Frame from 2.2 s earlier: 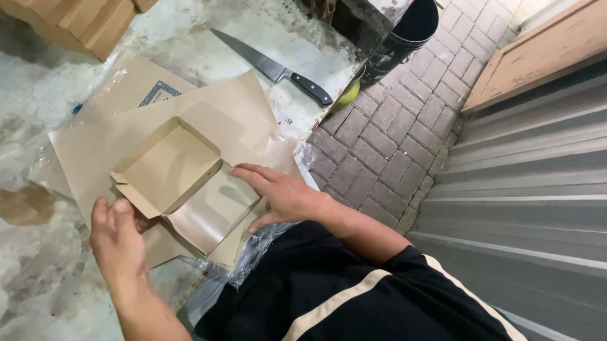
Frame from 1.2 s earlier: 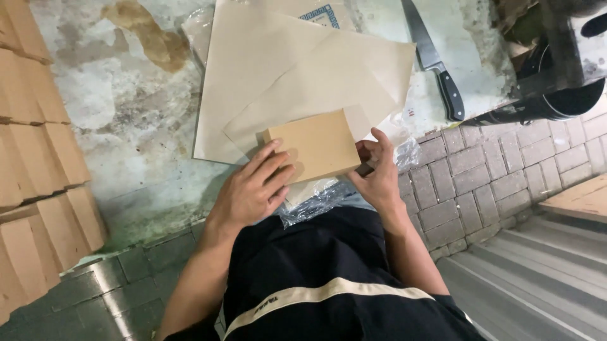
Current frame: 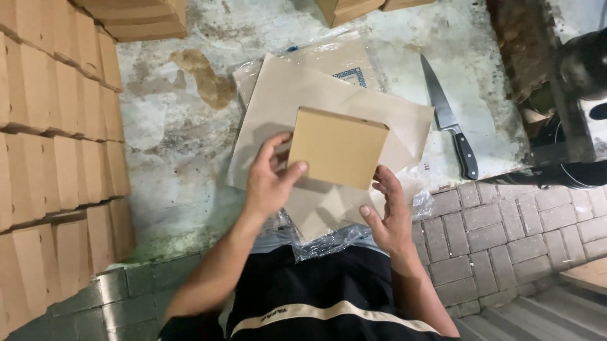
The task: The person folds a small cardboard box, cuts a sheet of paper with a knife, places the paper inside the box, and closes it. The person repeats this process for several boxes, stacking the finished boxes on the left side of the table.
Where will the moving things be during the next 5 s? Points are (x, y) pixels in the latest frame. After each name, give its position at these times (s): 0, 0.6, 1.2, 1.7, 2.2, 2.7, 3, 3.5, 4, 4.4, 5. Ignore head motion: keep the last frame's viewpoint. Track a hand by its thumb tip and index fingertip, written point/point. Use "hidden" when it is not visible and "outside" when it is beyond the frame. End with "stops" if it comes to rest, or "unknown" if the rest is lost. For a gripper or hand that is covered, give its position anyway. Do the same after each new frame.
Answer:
small brown cardboard box: (338, 149) hidden hidden hidden hidden (379, 153) (343, 180) (339, 193) (351, 188) (350, 190) (338, 180)
left hand: (305, 168)/(286, 137) outside outside/(330, 7) outside outside (346, 161)/(332, 113) (333, 227)/(309, 150) (302, 179)/(303, 170) (341, 241)/(343, 194) (342, 214)/(335, 181) (327, 206)/(332, 178)
right hand: (361, 206)/(382, 168) (414, 228)/(419, 212) (424, 223)/(429, 214) (415, 213)/(420, 204) (417, 209)/(425, 196) (380, 197)/(440, 137) (351, 209)/(392, 147) (359, 219)/(390, 155) (362, 211)/(380, 146) (352, 207)/(378, 153) (363, 214)/(370, 153)

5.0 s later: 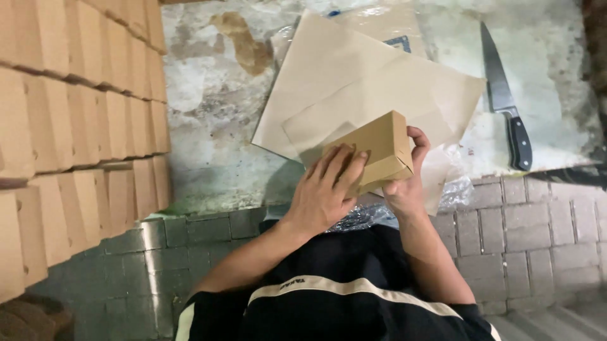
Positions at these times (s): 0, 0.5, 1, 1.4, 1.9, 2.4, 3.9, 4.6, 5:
small brown cardboard box: (370, 153) (173, 28) (215, 33) stops
small brown cardboard box: outside outside outside outside (508, 129) (515, 191) (423, 91) stops
brown paper sheet: (351, 106) (351, 106) (351, 106) (351, 106) (351, 106) (351, 106) (351, 106) (367, 143) (387, 168)
left hand: (355, 179)/(363, 150) (186, 43)/(188, 28) outside outside (400, 138)/(419, 119) (401, 188)/(429, 168) unknown
right hand: (392, 190)/(407, 129) (389, 179)/(387, 158) (469, 174)/(470, 167) (438, 193)/(437, 187) (448, 164)/(513, 114) (452, 191)/(520, 139) (429, 121)/(453, 94) (398, 169)/(436, 130) (379, 229)/(382, 212)

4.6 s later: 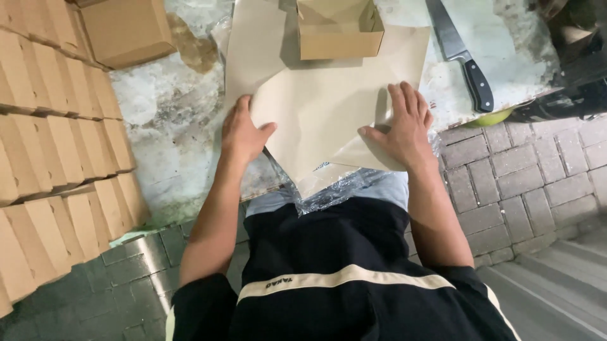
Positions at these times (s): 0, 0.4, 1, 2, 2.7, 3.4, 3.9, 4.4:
brown paper sheet: (318, 114) (338, 139) (332, 119) (325, 119) (324, 115) (326, 120) stops
left hand: (278, 130)/(248, 97) (315, 202)/(287, 157) (298, 162)/(294, 171) (311, 152)/(311, 139) (328, 156)/(311, 132) (309, 167)/(296, 135) (293, 178)/(300, 149) (299, 172)/(291, 146)
right hand: (361, 135)/(389, 89) (350, 196)/(350, 180) (376, 154)/(382, 153) (364, 142)/(382, 151) (317, 154)/(324, 131) (395, 154)/(396, 121) (360, 166)/(361, 130) (368, 151)/(382, 116)

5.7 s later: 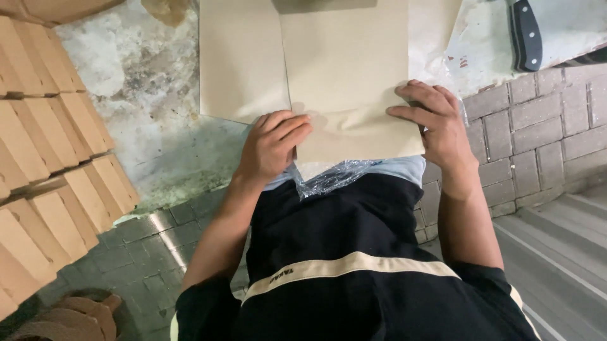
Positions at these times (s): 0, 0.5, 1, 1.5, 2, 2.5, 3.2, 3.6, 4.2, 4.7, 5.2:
brown paper sheet: (351, 85) (349, 57) (347, 56) (348, 59) (347, 58) (347, 56) (346, 58) (346, 63) (345, 54) stops
left hand: (297, 129)/(309, 126) (304, 102)/(293, 109) (301, 100)/(283, 89) (302, 99)/(287, 89) (301, 97)/(296, 87) (350, 104)/(311, 83) (310, 112)/(260, 61) (309, 112)/(259, 66) (327, 128)/(312, 77) (325, 124)/(307, 85) (316, 111)/(306, 84)
right hand: (402, 116)/(392, 112) (392, 94)/(410, 102) (392, 96)/(409, 101) (393, 98)/(410, 99) (394, 100)/(408, 101) (393, 100)/(409, 98) (393, 93)/(405, 67) (361, 105)/(397, 54) (378, 123)/(408, 61) (376, 120)/(402, 71) (359, 104)/(400, 63)

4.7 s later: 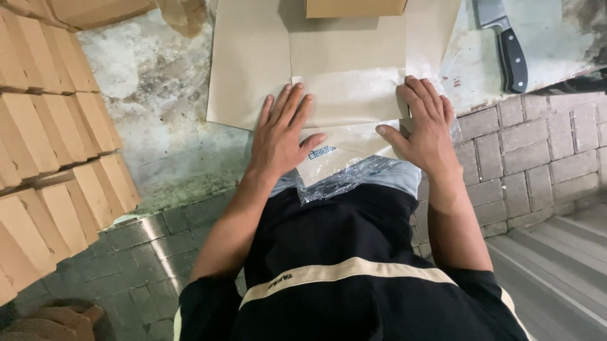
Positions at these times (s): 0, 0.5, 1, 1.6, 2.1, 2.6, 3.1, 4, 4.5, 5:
brown paper sheet: (348, 74) (349, 74) (350, 73) (348, 72) (355, 91) (358, 100) (352, 86) (343, 84) (346, 81) (347, 80)
left hand: (328, 133)/(312, 97) (320, 122)/(311, 96) (314, 124)/(304, 96) (331, 136)/(337, 108) (335, 152)/(332, 143) (298, 134)/(313, 127) (305, 111)/(295, 108) (298, 95)/(296, 87) (294, 99)/(319, 70) (353, 106)/(339, 81)
right hand: (376, 131)/(400, 87) (360, 116)/(398, 81) (386, 115)/(431, 76) (379, 135)/(392, 91) (403, 111)/(395, 104) (407, 112)/(400, 109) (397, 101)/(411, 102) (382, 91)/(403, 101) (381, 90)/(400, 103) (380, 91)/(399, 83)

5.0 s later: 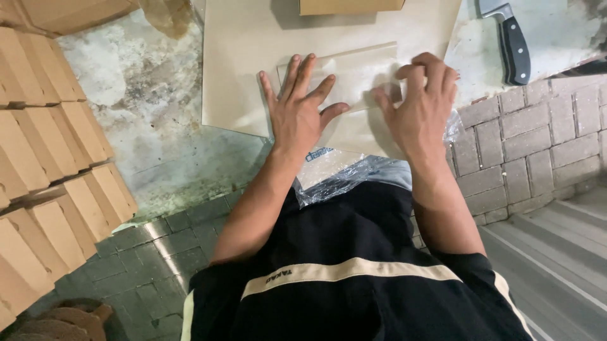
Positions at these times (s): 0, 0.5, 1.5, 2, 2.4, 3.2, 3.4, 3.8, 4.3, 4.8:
brown paper sheet: (343, 80) (341, 81) (351, 81) (350, 94) (365, 76) (403, 76) (408, 82) (415, 89) (403, 74) (378, 71)
black-handled chef's knife: (502, 15) (502, 15) (502, 15) (514, 31) (563, 156) (484, 225) (491, 227) (497, 227) (495, 177) (436, 148)
left hand: (351, 106)/(335, 80) (325, 113)/(308, 61) (304, 123)/(307, 74) (313, 148)/(325, 108) (356, 129)/(361, 117) (396, 120)/(383, 123) (400, 127)/(391, 133) (408, 143)/(398, 143) (421, 123)/(434, 79) (402, 123)/(413, 70)
right hand: (378, 90)/(398, 81) (360, 105)/(388, 87) (379, 99)/(399, 36) (498, 46)/(529, 6) (500, 162)/(509, 152) (437, 245)/(441, 225) (439, 246)/(443, 225) (433, 239)/(437, 219) (401, 204)/(416, 170) (385, 184)/(376, 185)

